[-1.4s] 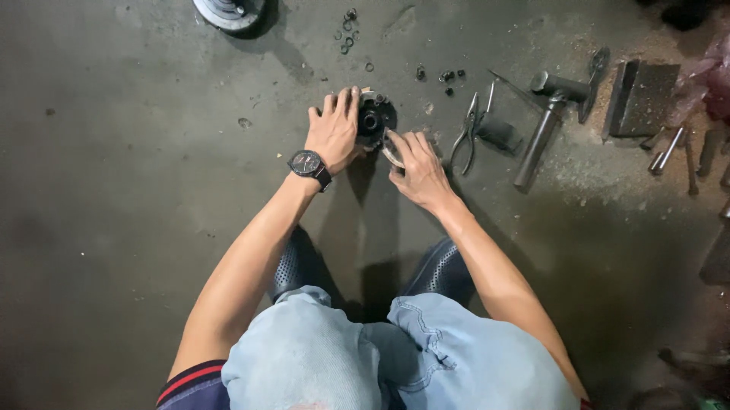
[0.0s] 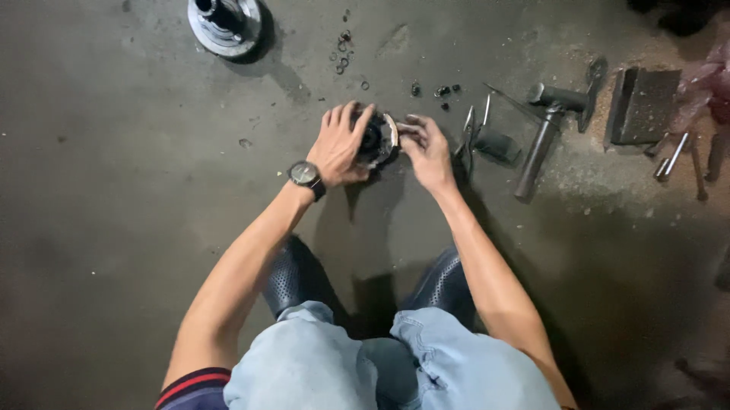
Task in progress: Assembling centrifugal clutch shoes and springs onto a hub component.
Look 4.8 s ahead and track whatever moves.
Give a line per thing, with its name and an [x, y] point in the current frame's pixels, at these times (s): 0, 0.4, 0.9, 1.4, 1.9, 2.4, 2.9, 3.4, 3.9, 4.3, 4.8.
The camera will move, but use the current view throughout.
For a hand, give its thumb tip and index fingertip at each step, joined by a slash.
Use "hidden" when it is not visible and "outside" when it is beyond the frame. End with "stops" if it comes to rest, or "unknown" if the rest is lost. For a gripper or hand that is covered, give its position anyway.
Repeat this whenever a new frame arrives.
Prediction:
centrifugal clutch hub with shoes: [375, 139] [414, 190] [422, 186] [419, 191] [416, 195] [418, 180] [417, 187] [412, 191] [417, 190] [422, 175] [423, 190]
left hand: [363, 180]/[369, 107] [398, 233]/[407, 150] [416, 239]/[422, 129] [408, 243]/[420, 144] [404, 246]/[421, 157] [418, 245]/[406, 120] [409, 239]/[419, 137] [405, 242]/[413, 140] [398, 240]/[410, 162] [414, 234]/[417, 123] [395, 226]/[437, 175]
right hand: [408, 144]/[410, 116] [450, 189]/[408, 166] [412, 233]/[432, 140] [409, 241]/[428, 148] [407, 239]/[425, 149] [427, 227]/[416, 140] [420, 237]/[430, 142] [414, 240]/[426, 144] [440, 212]/[401, 158] [408, 227]/[429, 126] [469, 201]/[418, 151]

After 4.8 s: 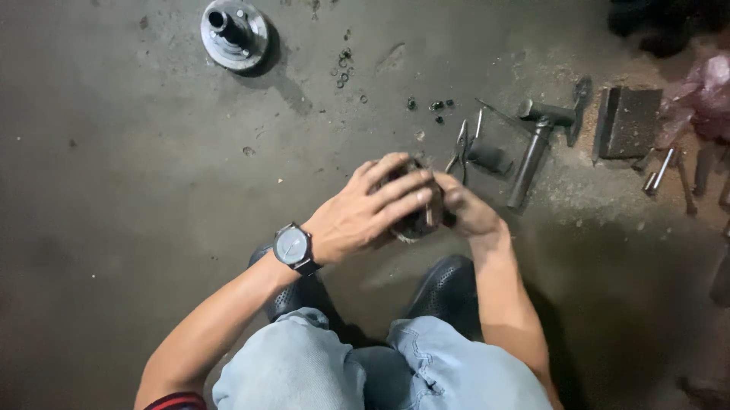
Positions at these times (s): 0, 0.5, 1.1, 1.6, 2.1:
centrifugal clutch hub with shoes: [415, 203] [414, 201] [411, 205] [409, 201] [370, 153]
left hand: [389, 237]/[427, 188] [404, 257]/[414, 148] [400, 258]/[411, 154] [399, 249]/[411, 152] [377, 174]/[340, 130]
right hand: [457, 213]/[412, 166] [409, 252]/[427, 151] [405, 255]/[424, 154] [407, 248]/[422, 151] [400, 172]/[401, 163]

